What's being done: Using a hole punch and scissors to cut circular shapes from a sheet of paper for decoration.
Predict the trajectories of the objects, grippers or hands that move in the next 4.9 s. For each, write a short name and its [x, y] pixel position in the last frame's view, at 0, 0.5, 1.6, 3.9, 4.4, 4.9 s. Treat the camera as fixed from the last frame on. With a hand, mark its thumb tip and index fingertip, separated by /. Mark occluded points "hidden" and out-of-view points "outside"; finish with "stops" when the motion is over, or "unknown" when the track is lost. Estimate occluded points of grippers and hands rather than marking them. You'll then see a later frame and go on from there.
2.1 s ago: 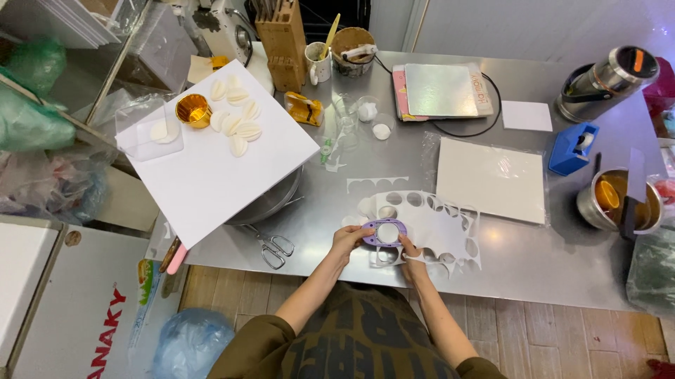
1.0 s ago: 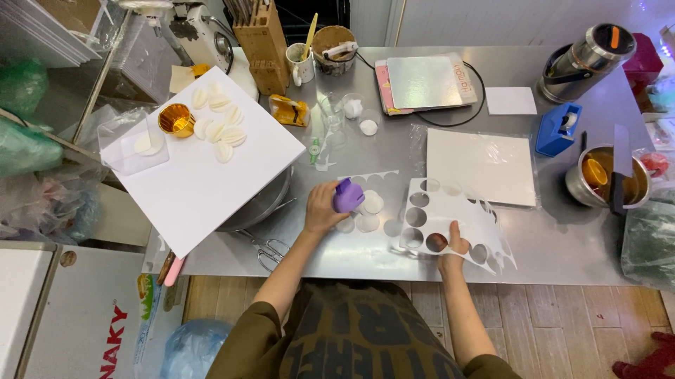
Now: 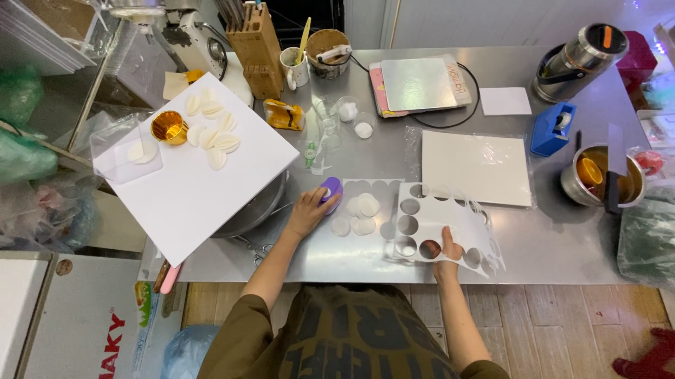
white paper sheet with punched holes: [443, 225] [405, 233] [301, 254] outside outside outside
metal scissors: [256, 249] [256, 249] hidden [271, 240] [193, 270] [193, 270]
left hand: [322, 206]/[339, 194] [373, 223]/[377, 216] [245, 278]/[243, 261] outside outside/[41, 291] [14, 327]/[21, 315]
right hand: [448, 227]/[440, 227] [426, 238]/[415, 234] [312, 265]/[316, 269] [266, 257]/[264, 247] [59, 306]/[61, 283] [37, 318]/[48, 274]

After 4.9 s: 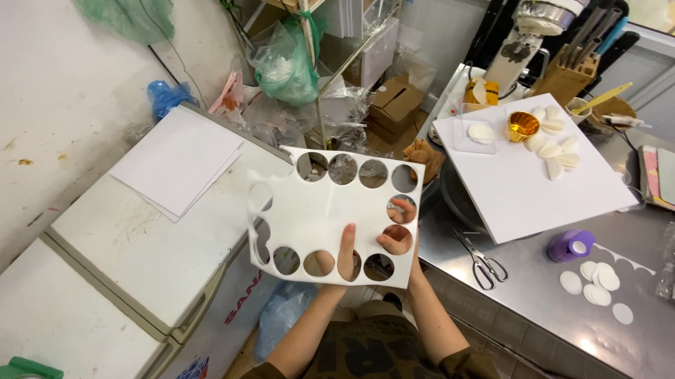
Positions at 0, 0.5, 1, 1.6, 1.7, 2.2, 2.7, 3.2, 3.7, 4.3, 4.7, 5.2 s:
white paper sheet with punched holes: [335, 217] [356, 216] [346, 226] [362, 240] [361, 241] [355, 240] [359, 236] [343, 239] [343, 237] [360, 231] [350, 231] [313, 221]
left hand: [353, 228]/[353, 221] [347, 254]/[337, 249] [355, 231]/[365, 237] [370, 250]/[375, 253] [357, 256]/[361, 253] [295, 245]/[301, 225] [299, 239]/[301, 222] [309, 247]/[317, 249] [310, 248]/[318, 246] [334, 254]/[337, 246] [346, 242]/[353, 250] [308, 232]/[311, 233]
right hand: [380, 233]/[392, 203] [394, 224]/[394, 220] [400, 239]/[402, 222] [396, 255]/[396, 241] [387, 253]/[386, 244] [382, 249]/[383, 236] [381, 249]/[382, 236] [406, 240]/[401, 216] [399, 234]/[398, 214] [396, 238]/[396, 233] [432, 254]/[432, 249] [479, 288]/[491, 262]

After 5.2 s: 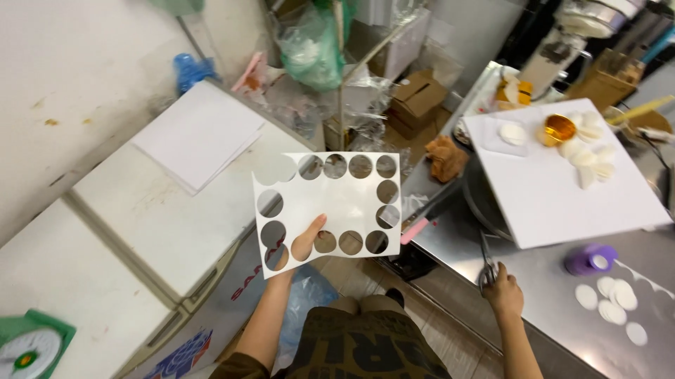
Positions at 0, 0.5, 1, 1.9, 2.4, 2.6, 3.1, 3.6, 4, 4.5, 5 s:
white paper sheet with punched holes: [328, 206] [254, 201] [208, 196] [176, 147] [144, 155] [134, 169] [150, 188] [149, 199] [149, 208] [158, 214] [158, 207]
metal scissors: [487, 263] [412, 266] [296, 199] [245, 123] [217, 140] [213, 156] [201, 164] [199, 180] [198, 187] [203, 180] [238, 137]
left hand: [322, 217]/[325, 219] [255, 215]/[267, 215] [212, 211]/[223, 210] [181, 157]/[193, 161] [150, 167]/[166, 171] [142, 180]/[160, 183] [151, 198]/[166, 199] [150, 210]/[164, 209] [151, 218]/[167, 216] [154, 223]/[170, 223] [156, 209]/[170, 213]
right hand: [488, 286]/[502, 261] [410, 277]/[411, 258] [301, 217]/[292, 207] [255, 151]/[248, 152] [229, 170]/[230, 171] [225, 184]/[225, 184] [216, 189]/[213, 187] [208, 196]/[209, 194] [212, 201]/[209, 191] [223, 197]/[221, 198] [246, 166]/[249, 160]

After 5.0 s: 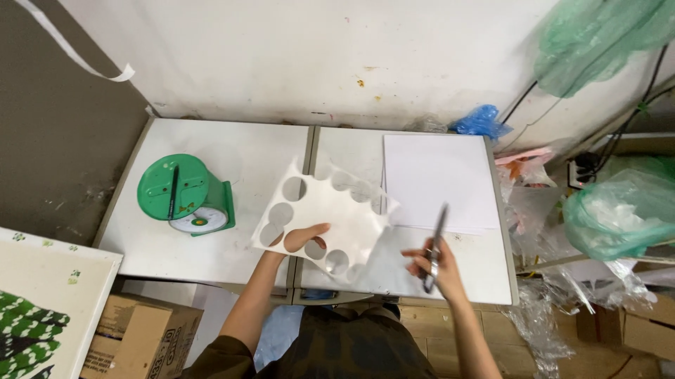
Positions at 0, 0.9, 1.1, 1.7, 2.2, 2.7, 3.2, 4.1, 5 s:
white paper sheet with punched holes: [329, 221] [359, 204] [339, 192] [335, 180] [348, 187] [346, 191] stops
metal scissors: [435, 251] [428, 258] [413, 268] [419, 277] [402, 265] [402, 266] [402, 268] [399, 263] [396, 258]
left hand: [327, 224]/[331, 230] [374, 232]/[371, 228] [355, 215]/[343, 209] [346, 200]/[345, 199] [359, 212]/[359, 207] [358, 213]/[356, 211] [356, 214]/[354, 212] [362, 219]/[361, 216] [361, 219]/[362, 216]
right hand: [414, 254]/[422, 249] [399, 249]/[420, 251] [397, 266]/[403, 257] [421, 294]/[403, 272] [396, 269]/[382, 253] [399, 275]/[385, 258] [388, 274]/[386, 265] [389, 266]/[387, 263] [378, 262]/[384, 258]

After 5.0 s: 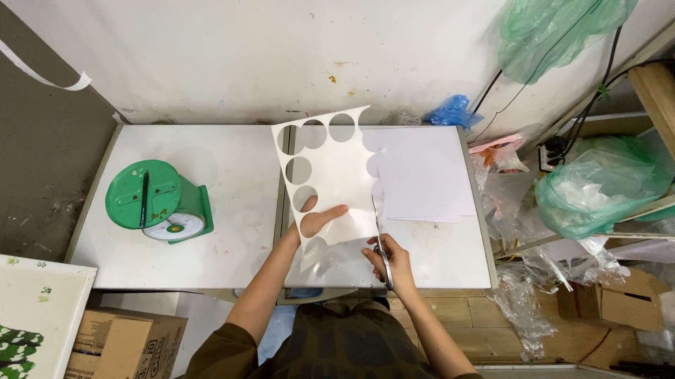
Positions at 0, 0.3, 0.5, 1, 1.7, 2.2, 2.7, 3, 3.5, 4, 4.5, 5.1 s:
white paper sheet with punched holes: [332, 182] [336, 188] [337, 190] [338, 193] [336, 201] [338, 207] [342, 213] [341, 215] [340, 208] [362, 207] [380, 188] [343, 177]
metal scissors: [382, 247] [380, 243] [381, 243] [381, 239] [377, 233] [376, 229] [380, 226] [378, 227] [397, 218] [427, 210] [427, 227] [393, 269]
left hand: [346, 207]/[348, 205] [349, 214]/[352, 212] [350, 216]/[353, 214] [351, 219]/[353, 217] [349, 229]/[348, 230] [348, 235]/[346, 231] [351, 239]/[353, 240] [350, 242]/[351, 244] [348, 236]/[340, 232] [327, 206]/[331, 204] [382, 230]/[385, 230] [362, 194]/[363, 196]
right hand: [363, 251]/[370, 247] [370, 244]/[368, 234] [370, 241]/[369, 235] [367, 236]/[367, 231] [365, 233]/[363, 230] [366, 230]/[365, 223] [366, 225]/[367, 218] [368, 223]/[368, 220] [384, 217]/[384, 214] [396, 211]/[415, 208] [403, 214]/[421, 220] [382, 272]/[383, 263]

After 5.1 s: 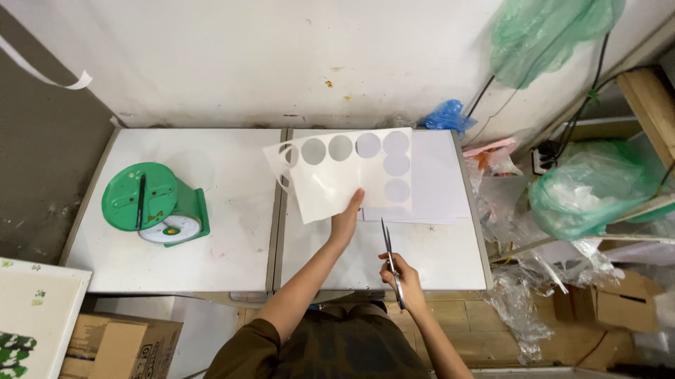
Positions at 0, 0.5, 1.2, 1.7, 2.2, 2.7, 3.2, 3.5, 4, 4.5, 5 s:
white paper sheet with punched holes: [343, 175] [356, 180] [345, 180] [344, 188] [342, 191] [345, 191] [335, 180] [349, 186] [351, 186] [345, 183] [343, 185]
metal scissors: [392, 265] [393, 243] [385, 239] [385, 231] [387, 227] [389, 219] [401, 223] [405, 236] [406, 236] [403, 235] [400, 233]
left hand: [361, 192]/[362, 194] [372, 196]/[373, 204] [362, 196]/[365, 203] [363, 204]/[364, 211] [361, 207]/[363, 213] [365, 210]/[367, 222] [348, 205]/[347, 211] [351, 215]/[345, 219] stops
right hand: [381, 268]/[382, 259] [383, 245]/[378, 238] [372, 239]/[374, 242] [373, 227]/[373, 234] [377, 227]/[374, 228] [377, 221]/[377, 217] [392, 227]/[389, 223] [397, 246]/[389, 234] [399, 247]/[392, 238] [393, 249]/[395, 243] [391, 246]/[386, 235]

